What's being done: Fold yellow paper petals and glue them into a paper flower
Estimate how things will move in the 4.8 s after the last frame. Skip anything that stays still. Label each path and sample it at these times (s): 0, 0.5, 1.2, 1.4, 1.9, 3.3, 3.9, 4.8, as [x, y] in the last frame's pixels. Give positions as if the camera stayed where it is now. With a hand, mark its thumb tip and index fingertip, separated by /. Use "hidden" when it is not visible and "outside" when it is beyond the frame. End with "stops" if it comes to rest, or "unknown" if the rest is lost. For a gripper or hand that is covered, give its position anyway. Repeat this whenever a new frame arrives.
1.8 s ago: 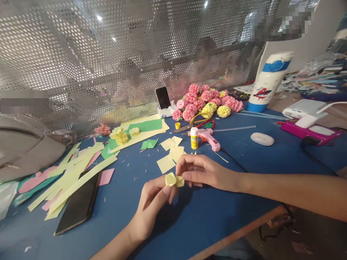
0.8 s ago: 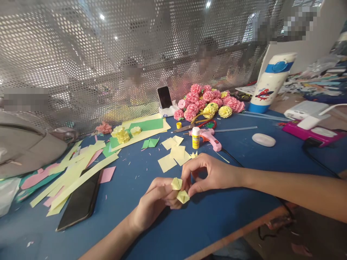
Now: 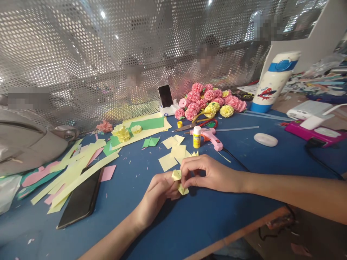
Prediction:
folded yellow paper petal: [183, 190] [185, 191] [181, 187] [182, 188] [183, 190] [184, 174] [184, 176] [184, 178]
left hand: [175, 175]/[169, 194] [181, 177]/[174, 194] [175, 173]/[167, 189] [175, 173]/[168, 190] [177, 176]/[170, 192] [176, 176]/[179, 185] [172, 177]/[180, 178] [175, 182]/[181, 184]
right hand: [182, 188]/[185, 188] [184, 190]/[187, 178] [182, 186]/[183, 185] [183, 187]/[185, 186] [183, 190]/[184, 182] [185, 177]/[185, 176] [183, 180]/[184, 180] [181, 181]/[188, 176]

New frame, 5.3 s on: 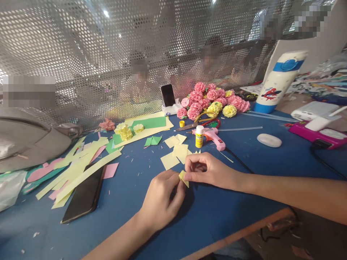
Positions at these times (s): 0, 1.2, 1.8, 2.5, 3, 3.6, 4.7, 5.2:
stack of folded yellow paper petals: [183, 177] [185, 173] [183, 173] [186, 183] [186, 184] [184, 185] [183, 179] [182, 180]
left hand: [183, 181]/[183, 195] [189, 177]/[190, 195] [187, 179]/[190, 193] [185, 183]/[185, 192] [184, 181]/[182, 190] [179, 180]/[179, 181] [193, 182]/[195, 196] [196, 182]/[201, 195]
right hand: [181, 181]/[191, 178] [183, 175]/[196, 171] [186, 178]/[191, 175] [194, 182]/[190, 182] [186, 186]/[188, 179] [186, 186]/[189, 180] [183, 180]/[186, 175] [182, 183]/[186, 175]

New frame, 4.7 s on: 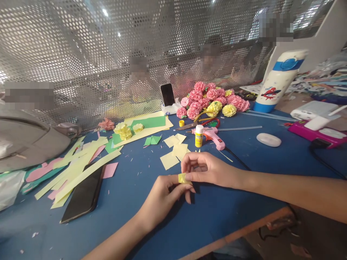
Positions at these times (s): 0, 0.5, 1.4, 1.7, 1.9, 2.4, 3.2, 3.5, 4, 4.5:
stack of folded yellow paper petals: [182, 178] [181, 179] [181, 180] [183, 186] [184, 186] [183, 178] [181, 172] [179, 171] [183, 174] [182, 174]
left hand: [192, 181]/[194, 195] [195, 181]/[200, 194] [193, 181]/[202, 196] [181, 183]/[189, 188] [177, 183]/[186, 190] [185, 179]/[190, 198] [192, 174]/[197, 192] [188, 173]/[192, 187] [192, 176]/[198, 193] [192, 178]/[197, 195]
right hand: [183, 180]/[185, 175] [182, 182]/[186, 174] [187, 176]/[187, 174] [185, 189]/[184, 181] [184, 186]/[186, 185] [185, 180]/[187, 176] [189, 175]/[183, 176] [190, 170]/[182, 170] [190, 175]/[188, 177] [190, 175]/[192, 177]

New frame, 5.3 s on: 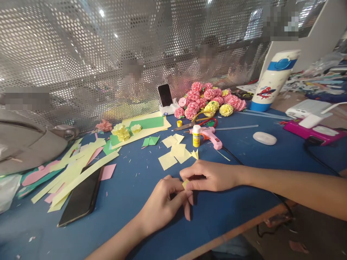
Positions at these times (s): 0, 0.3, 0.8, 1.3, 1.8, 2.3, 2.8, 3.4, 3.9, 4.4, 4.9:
yellow glue stick: [196, 136] [196, 136] [196, 136] [196, 136] [193, 134] [194, 148] [196, 167] [196, 176] stops
stack of folded yellow paper petals: [186, 184] [186, 186] [181, 174] [181, 175] [168, 167] [168, 173] [176, 173] [178, 171] [179, 172] stops
left hand: [192, 187]/[193, 209] [193, 187]/[193, 207] [183, 176]/[185, 198] [181, 173]/[178, 196] [169, 168]/[166, 191] [171, 170]/[164, 195] [181, 173]/[176, 191] [183, 174]/[181, 190] stops
right hand: [185, 189]/[197, 192] [185, 187]/[198, 192] [183, 175]/[194, 181] [190, 151]/[195, 148] [190, 140]/[188, 136] [189, 151]/[188, 141] [189, 178]/[188, 170] [187, 188]/[187, 178] [189, 187]/[188, 178] stops

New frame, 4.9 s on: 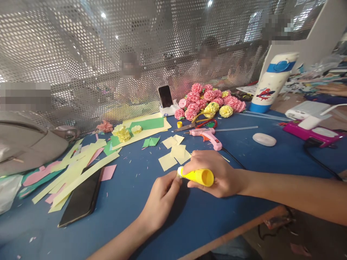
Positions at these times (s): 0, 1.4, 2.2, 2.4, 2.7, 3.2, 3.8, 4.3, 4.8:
yellow glue stick: [196, 176] [196, 180] [196, 136] [190, 136] [199, 134] stops
stack of folded yellow paper petals: [179, 176] hidden [173, 169] [173, 171] [168, 166] [172, 166] [179, 177] [178, 177] [185, 183]
folded yellow paper petal: [196, 155] [196, 155] [196, 155] [196, 155] [196, 155] [196, 155] [196, 155] [193, 154] [178, 169]
left hand: [184, 174]/[183, 190] [183, 177]/[182, 192] [174, 173]/[180, 182] [174, 174]/[181, 179] [171, 172]/[177, 183] [175, 173]/[178, 184] [183, 176]/[188, 187] [183, 175]/[188, 185] [186, 182]/[197, 181]
right hand: [190, 186]/[187, 177] [188, 189]/[185, 180] [195, 139]/[197, 135] [191, 144]/[192, 133] [195, 137]/[191, 129] [194, 144]/[189, 132] [188, 156]/[178, 156] [193, 156]/[199, 158] [183, 170]/[186, 173]

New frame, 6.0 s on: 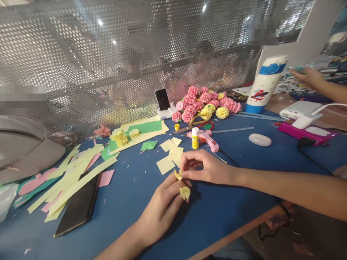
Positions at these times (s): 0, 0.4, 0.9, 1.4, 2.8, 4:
stack of folded yellow paper petals: [185, 193] [185, 190] [186, 192] [187, 194] [188, 192] [182, 202]
folded yellow paper petal: [178, 175] [177, 176] [177, 178] [177, 179] [179, 178] [183, 187]
left hand: [185, 191]/[188, 204] [185, 191]/[190, 205] [185, 192]/[191, 205] [184, 193]/[192, 203] [185, 192]/[189, 205] [188, 203]/[180, 223]
right hand: [181, 181]/[184, 175] [179, 177]/[179, 176] [184, 181]/[183, 181] [180, 184]/[185, 176] [181, 179]/[185, 179] [184, 188]/[184, 183]

